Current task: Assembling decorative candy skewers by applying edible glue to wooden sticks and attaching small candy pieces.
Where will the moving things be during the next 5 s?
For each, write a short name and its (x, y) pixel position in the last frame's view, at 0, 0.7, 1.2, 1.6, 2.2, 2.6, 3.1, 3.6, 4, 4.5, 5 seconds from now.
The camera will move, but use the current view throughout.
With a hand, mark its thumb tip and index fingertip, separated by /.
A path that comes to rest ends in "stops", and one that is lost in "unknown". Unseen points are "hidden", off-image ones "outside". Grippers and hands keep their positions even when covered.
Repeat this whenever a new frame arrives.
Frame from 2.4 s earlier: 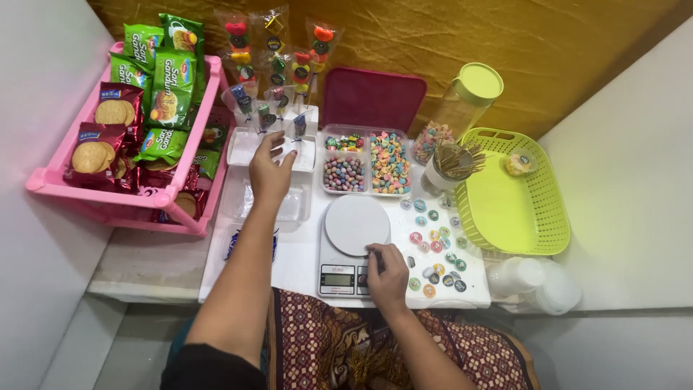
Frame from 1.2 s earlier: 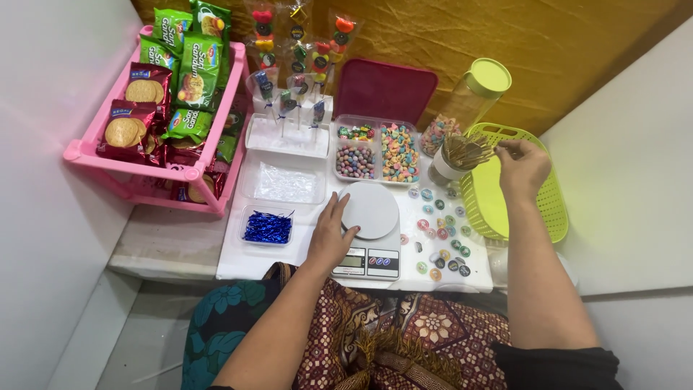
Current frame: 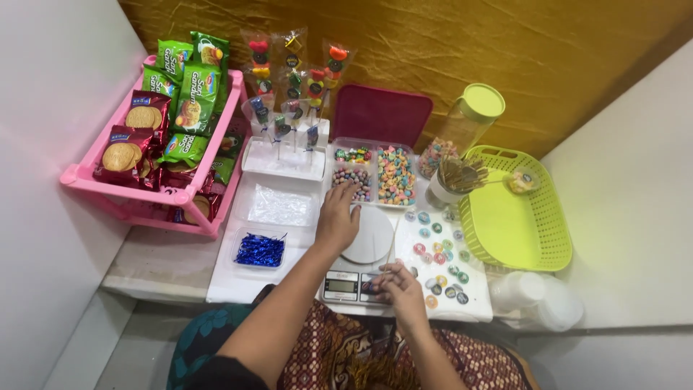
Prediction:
wooden skewer: (383, 260) (380, 245) stops
left hand: (356, 208)/(356, 185) (348, 152)/(352, 149) (350, 151)/(355, 147) (351, 153)/(357, 148) (349, 151)/(355, 144) (364, 154)/(368, 150) (363, 156)/(367, 142) (367, 151)/(369, 142) (367, 154)/(364, 149) (367, 150)/(367, 142) (375, 151)/(375, 144)

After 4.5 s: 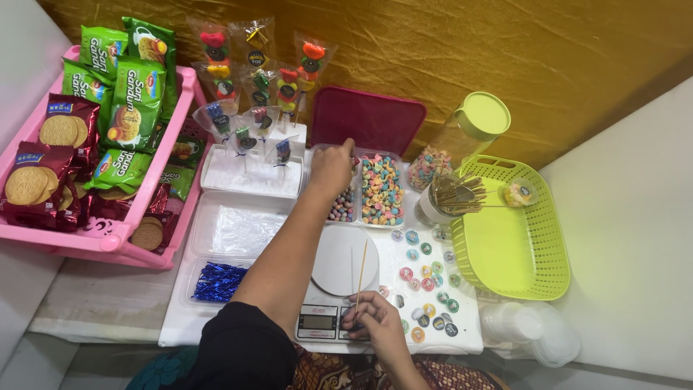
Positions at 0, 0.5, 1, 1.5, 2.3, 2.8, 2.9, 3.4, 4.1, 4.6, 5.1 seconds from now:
wooden skewer: (362, 275) (360, 275) (359, 278) (343, 284) (347, 290) (347, 289) (346, 286) (349, 291) (354, 290) (353, 285) (350, 286)
red candy piece: hidden (362, 164) (345, 224) (327, 253) (331, 258) (330, 259) (327, 257) (333, 261) (343, 268) stops
left hand: (348, 162)/(348, 153) (356, 168)/(357, 159) (337, 227)/(348, 214) (323, 260)/(323, 246) (329, 264)/(327, 252) (328, 264)/(326, 255) (326, 261)/(323, 252) (332, 266)/(329, 258) (339, 273)/(334, 266) (343, 276)/(331, 263) (346, 275)/(332, 256)
right hand: (359, 315)/(351, 298) (358, 316)/(350, 299) (361, 309)/(351, 301) (362, 315)/(352, 311) (362, 317)/(353, 313) (363, 319)/(355, 313) (364, 318)/(355, 314) (364, 317)/(356, 313) (365, 316)/(361, 307) (368, 312)/(358, 306) (363, 315)/(354, 308)

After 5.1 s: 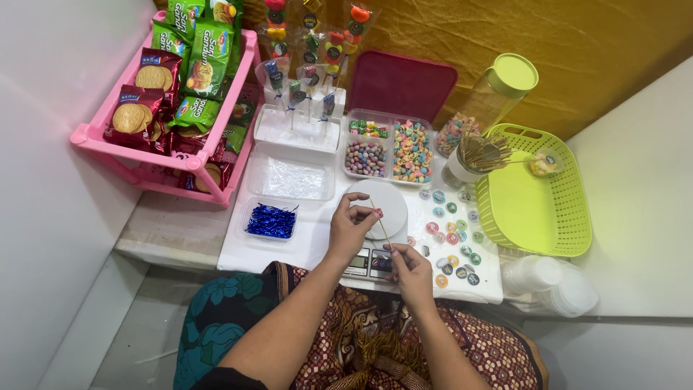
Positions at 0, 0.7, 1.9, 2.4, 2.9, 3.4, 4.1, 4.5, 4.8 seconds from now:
yellow candy piece: hidden hidden hidden hidden hidden hidden (389, 98) (380, 137) (366, 169)
left hand: (379, 215)/(367, 199) (378, 214)/(369, 196) (360, 188)/(365, 179) (365, 132)/(375, 111) (363, 126)/(364, 116) (367, 123)/(376, 113) (385, 106)/(388, 98) (374, 141)/(379, 139) (362, 178)/(365, 174)

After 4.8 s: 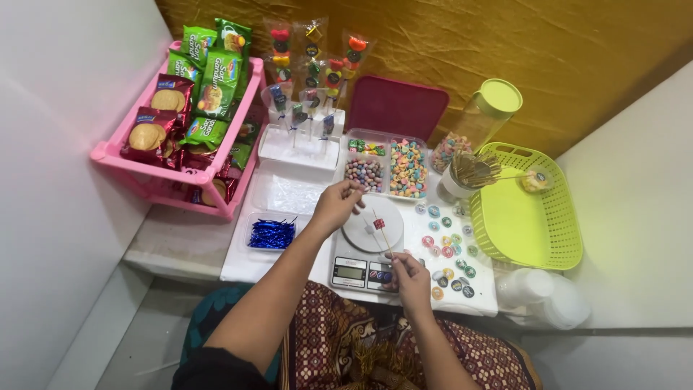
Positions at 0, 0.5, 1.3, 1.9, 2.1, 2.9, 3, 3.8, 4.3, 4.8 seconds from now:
wooden skewer: (383, 235) (383, 238) (382, 240) (377, 246) stops
red candy piece: (379, 224) (379, 227) (377, 229) (369, 235) stops
yellow candy piece: (364, 186) (337, 244) (346, 230) (348, 215) (352, 218) (362, 223) (362, 224) (364, 230) stops
left hand: (361, 194)/(364, 191) (337, 246)/(338, 231) (345, 237)/(350, 228) (343, 220)/(350, 207) (349, 222)/(355, 210) (358, 228)/(365, 216) (359, 229)/(365, 216) (361, 230)/(362, 231) stops

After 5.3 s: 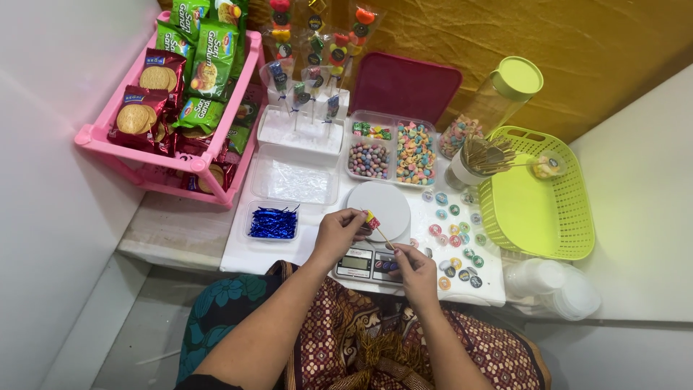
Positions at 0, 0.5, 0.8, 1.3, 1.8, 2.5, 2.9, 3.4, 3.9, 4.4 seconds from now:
wooden skewer: (383, 236) (386, 237) (386, 236) (386, 239) (391, 243) (394, 245) (394, 245) (395, 240) (397, 239) (397, 234)
red candy piece: (374, 224) (376, 223) (376, 222) (376, 226) (381, 231) (384, 233) (385, 234) (388, 229) stops
yellow candy piece: (369, 217) (370, 217) (370, 215) (371, 218) (376, 223) (379, 225) (380, 227) (383, 221) stops
left hand: (364, 215)/(368, 219) (374, 227)/(369, 219) (375, 224)/(371, 217) (370, 219)/(372, 222) (376, 225)/(377, 227) (371, 220)/(375, 224) (373, 225)/(376, 227) (364, 204)/(366, 202) (365, 141)/(374, 125) (370, 127)/(366, 118)
right hand: (397, 252)/(391, 245) (398, 252)/(392, 246) (398, 252)/(392, 245) (399, 253)/(392, 246) (397, 253)/(391, 238) (398, 253)/(392, 239) (398, 253)/(391, 240) (402, 249)/(395, 235) (402, 248)/(397, 232) (401, 242)/(395, 229)

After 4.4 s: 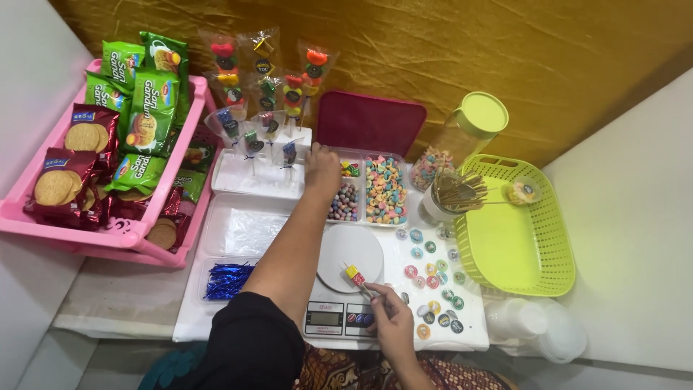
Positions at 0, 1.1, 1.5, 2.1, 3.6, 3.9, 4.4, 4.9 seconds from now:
green candy piece: hidden (335, 244) (336, 266) (344, 274) (345, 276) (344, 272) (347, 262) (347, 260)
left hand: (335, 168)/(331, 159) (333, 256)/(333, 239) (336, 274)/(333, 259) (343, 280)/(342, 268) (353, 286)/(343, 261) (345, 279)/(338, 259) (337, 278)/(335, 257) (335, 278)/(335, 254)
right hand: (372, 299)/(364, 284) (372, 308)/(365, 292) (371, 309)/(364, 294) (373, 310)/(366, 293) (372, 312)/(366, 294) (379, 311)/(371, 296) (382, 306)/(378, 288) (521, 224)/(528, 204)

